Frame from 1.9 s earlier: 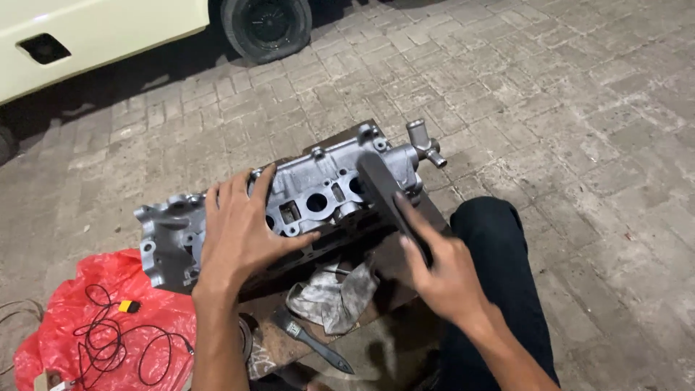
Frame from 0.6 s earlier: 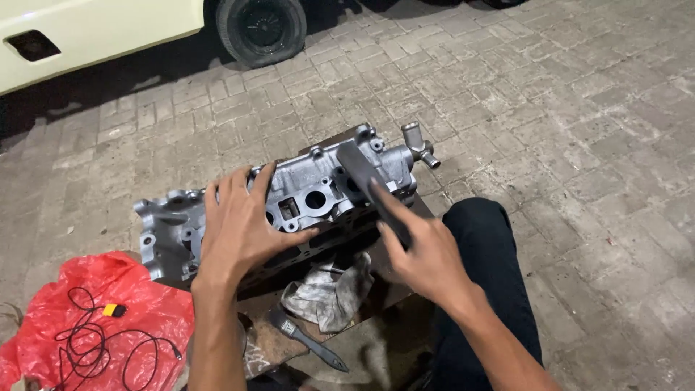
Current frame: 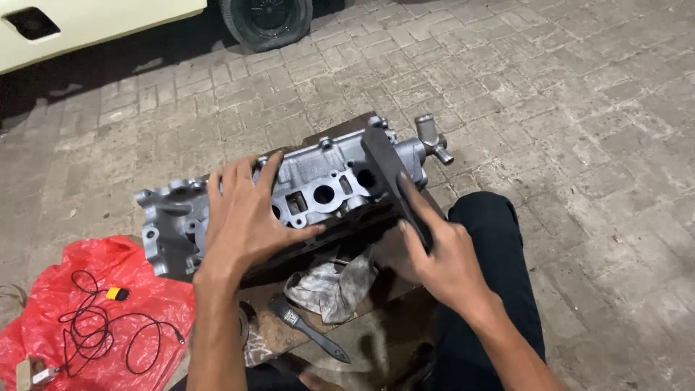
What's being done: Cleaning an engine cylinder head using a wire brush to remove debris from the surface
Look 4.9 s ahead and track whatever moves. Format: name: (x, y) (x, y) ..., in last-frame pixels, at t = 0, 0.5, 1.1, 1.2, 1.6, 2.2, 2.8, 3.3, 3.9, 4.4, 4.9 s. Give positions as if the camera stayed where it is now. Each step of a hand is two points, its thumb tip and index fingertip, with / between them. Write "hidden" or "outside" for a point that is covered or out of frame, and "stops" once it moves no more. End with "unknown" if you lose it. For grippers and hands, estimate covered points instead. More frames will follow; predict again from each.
large dark wire brush: (395, 185) (433, 235) (436, 233) (426, 230) (415, 220) (405, 177) (431, 221) (405, 179) (422, 212) (416, 206) (412, 176)
right hand: (403, 226)/(405, 175) (437, 273)/(441, 228) (448, 270)/(447, 233) (430, 260)/(445, 209) (416, 250)/(426, 199) (407, 205)/(407, 146) (433, 252)/(432, 195) (408, 209)/(409, 153) (422, 245)/(430, 187) (418, 236)/(425, 183) (409, 205)/(417, 152)

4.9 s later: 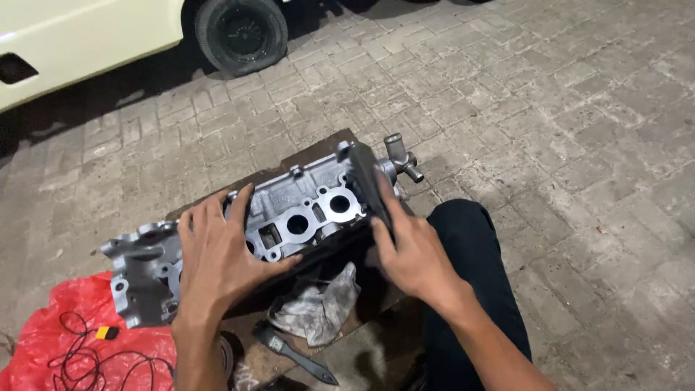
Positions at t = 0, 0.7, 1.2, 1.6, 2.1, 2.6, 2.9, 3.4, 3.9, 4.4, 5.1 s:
large dark wire brush: (376, 193) (388, 292) (414, 251) (362, 232) (367, 239) (382, 257) (368, 216) (431, 254) (380, 182) (376, 182) (372, 180)
right hand: (375, 222)/(379, 169) (393, 315)/(386, 262) (427, 296)/(424, 236) (378, 270)/(360, 221) (379, 278)/(371, 226) (394, 295)/(388, 247) (373, 253)/(370, 204) (446, 282)/(444, 256) (406, 182)/(391, 159) (350, 159)/(370, 171) (346, 160)/(356, 166)

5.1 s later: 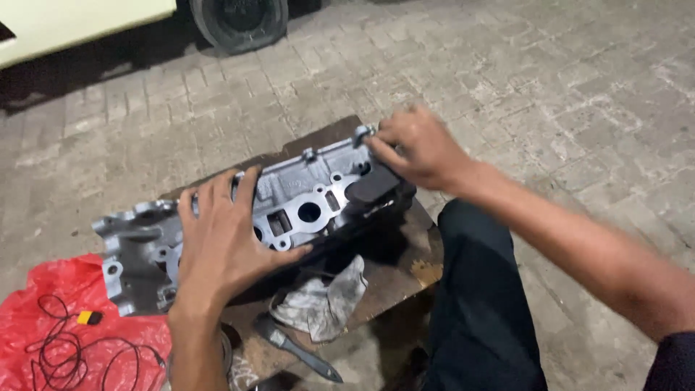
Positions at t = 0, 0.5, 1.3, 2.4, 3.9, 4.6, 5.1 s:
large dark wire brush: (391, 168) (389, 189) (387, 173) (387, 176) (394, 167) stops
right hand: (365, 145)/(374, 152) (344, 226)/(365, 194) (362, 193)/(355, 188) (360, 194)/(365, 198) (369, 181)/(364, 191) (361, 171)/(361, 184) (370, 173)/(380, 183)

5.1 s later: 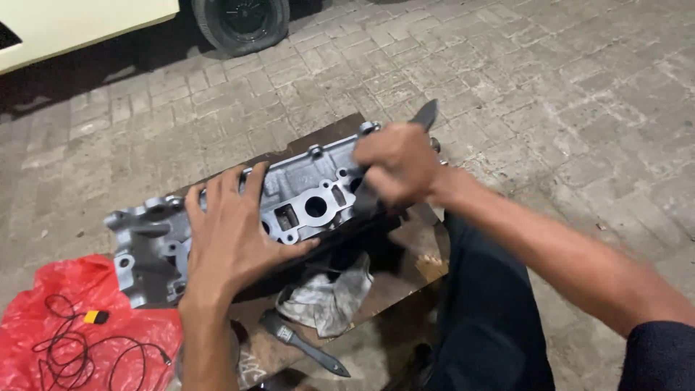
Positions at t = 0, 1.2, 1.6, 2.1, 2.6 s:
large dark wire brush: (395, 161) (405, 147) (399, 160) (393, 163) (491, 121)
right hand: (375, 169)/(385, 178) (384, 148)/(395, 157) (376, 170)/(384, 174) (365, 183)/(373, 185) (471, 112)/(473, 127)

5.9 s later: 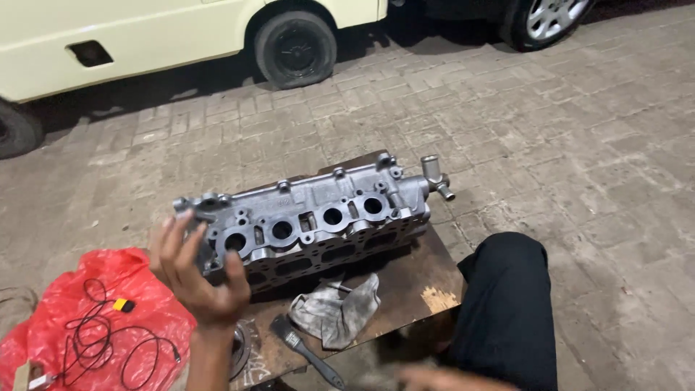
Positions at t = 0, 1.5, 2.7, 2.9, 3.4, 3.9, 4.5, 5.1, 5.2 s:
large dark wire brush: hidden (430, 242) (426, 231) (419, 208) (437, 249) (448, 290) (423, 288) (397, 302) (399, 301)
dirty white rag: (337, 312) (337, 312) (337, 312) (337, 312) (337, 312) (356, 303) (362, 289) (348, 290) (348, 290)
left hand: (236, 251)/(208, 228) (334, 245)/(300, 213) (343, 246)/(300, 209) (342, 246)/(300, 208) (336, 247)/(294, 212) (339, 247)/(296, 210) (339, 247)/(297, 208) (367, 292)/(314, 223) (363, 292)/(314, 225)
right hand: (440, 389)/(408, 348) (417, 255)/(412, 211) (423, 261)/(425, 210) (423, 243)/(422, 195) (438, 278)/(440, 231) (458, 310)/(450, 281) (427, 321)/(429, 275) (412, 316)/(399, 284) (416, 318)/(404, 285)

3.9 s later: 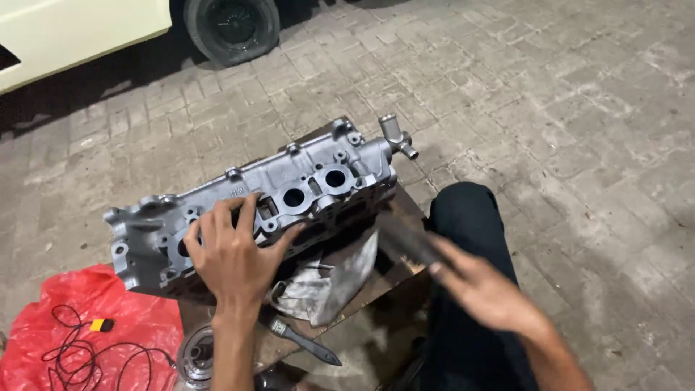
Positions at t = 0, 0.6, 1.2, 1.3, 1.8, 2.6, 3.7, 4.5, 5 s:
large dark wire brush: (421, 250) (395, 253) (373, 271) (374, 270) (372, 278) (400, 196) (394, 212) (391, 215) (372, 168)
dirty white rag: (331, 280) (333, 266) (321, 269) (321, 269) (313, 253) (319, 263) stops
left hand: (304, 227)/(250, 196) (305, 226)/(251, 194) (341, 267)/(272, 207) (338, 268)/(272, 208) (287, 237)/(275, 213) (294, 268)/(274, 209) (280, 248)/(268, 192) (288, 249)/(267, 194) (287, 248)/(267, 194)
right hand: (432, 268)/(422, 240) (402, 285)/(400, 239) (388, 283)/(373, 253) (392, 283)/(377, 253) (394, 297)/(377, 263) (404, 219)/(390, 171) (395, 239)/(392, 184) (394, 240)/(386, 190) (377, 202)/(370, 154)

